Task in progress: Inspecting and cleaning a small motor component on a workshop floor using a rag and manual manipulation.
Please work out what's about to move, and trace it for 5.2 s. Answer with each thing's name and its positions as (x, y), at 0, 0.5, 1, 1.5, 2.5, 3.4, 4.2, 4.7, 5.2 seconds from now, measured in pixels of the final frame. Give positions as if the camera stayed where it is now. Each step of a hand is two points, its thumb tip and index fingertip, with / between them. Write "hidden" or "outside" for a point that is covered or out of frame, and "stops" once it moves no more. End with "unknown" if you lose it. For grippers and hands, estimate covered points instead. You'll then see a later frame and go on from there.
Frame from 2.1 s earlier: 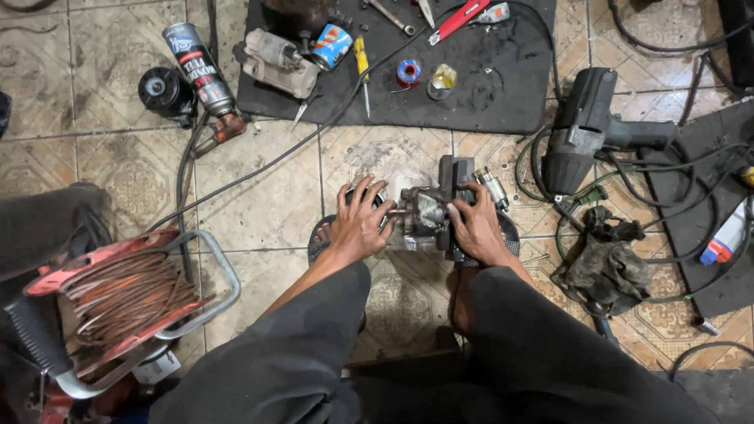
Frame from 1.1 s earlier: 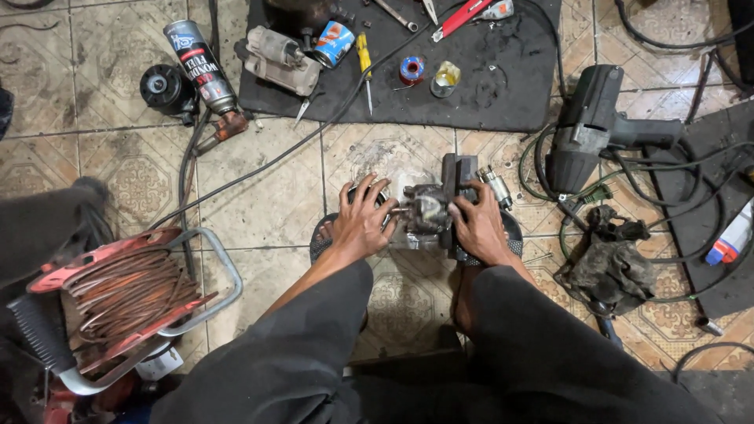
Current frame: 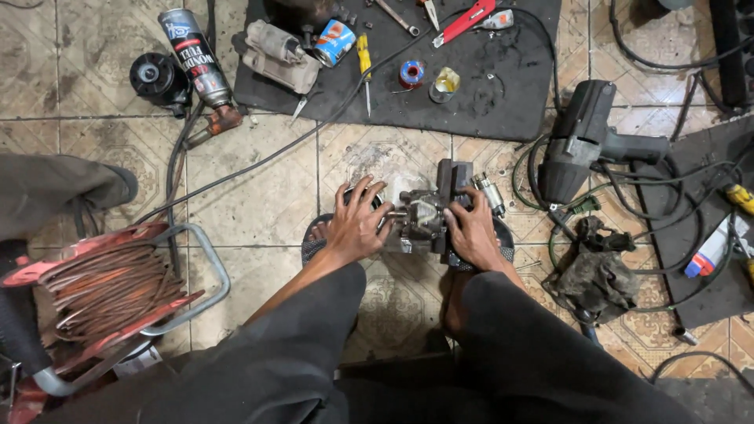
right hand: (443, 213)/(449, 215) (446, 215)/(446, 212) (444, 217)/(446, 208) (446, 212)/(446, 212) (512, 226)/(516, 200) (508, 232)/(511, 193) (503, 209)/(507, 187) (510, 210)/(504, 210) (510, 215)/(505, 215)

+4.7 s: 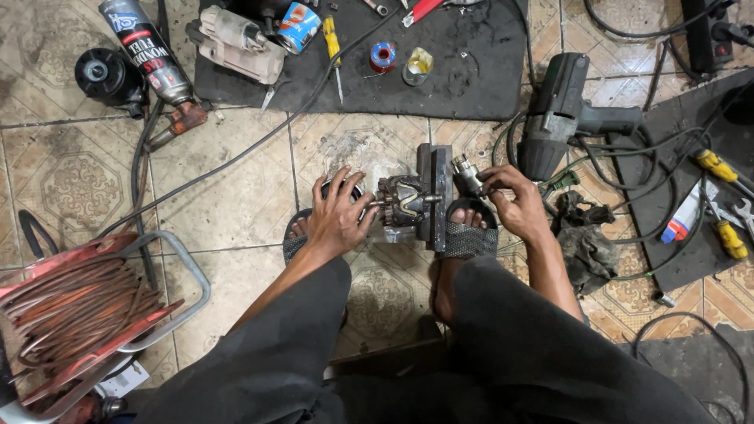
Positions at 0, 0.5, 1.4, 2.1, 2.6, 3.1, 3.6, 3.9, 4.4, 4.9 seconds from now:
right hand: (489, 192)/(483, 192) (489, 197)/(485, 197) (435, 217)/(437, 193) (430, 213)/(432, 190) (432, 213)/(430, 195) (425, 213)/(428, 196) (423, 214)/(428, 195) (426, 208)/(428, 199) (428, 206)/(430, 201) (427, 205)/(430, 209)

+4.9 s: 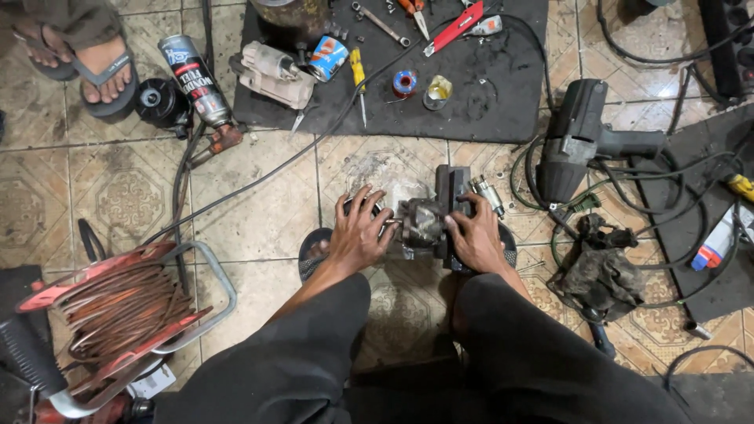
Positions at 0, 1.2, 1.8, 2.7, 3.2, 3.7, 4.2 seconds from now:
right hand: (447, 223)/(450, 226) (445, 219)/(449, 221) (445, 217)/(448, 215) (446, 214)/(450, 217) (442, 218)/(447, 209) stops

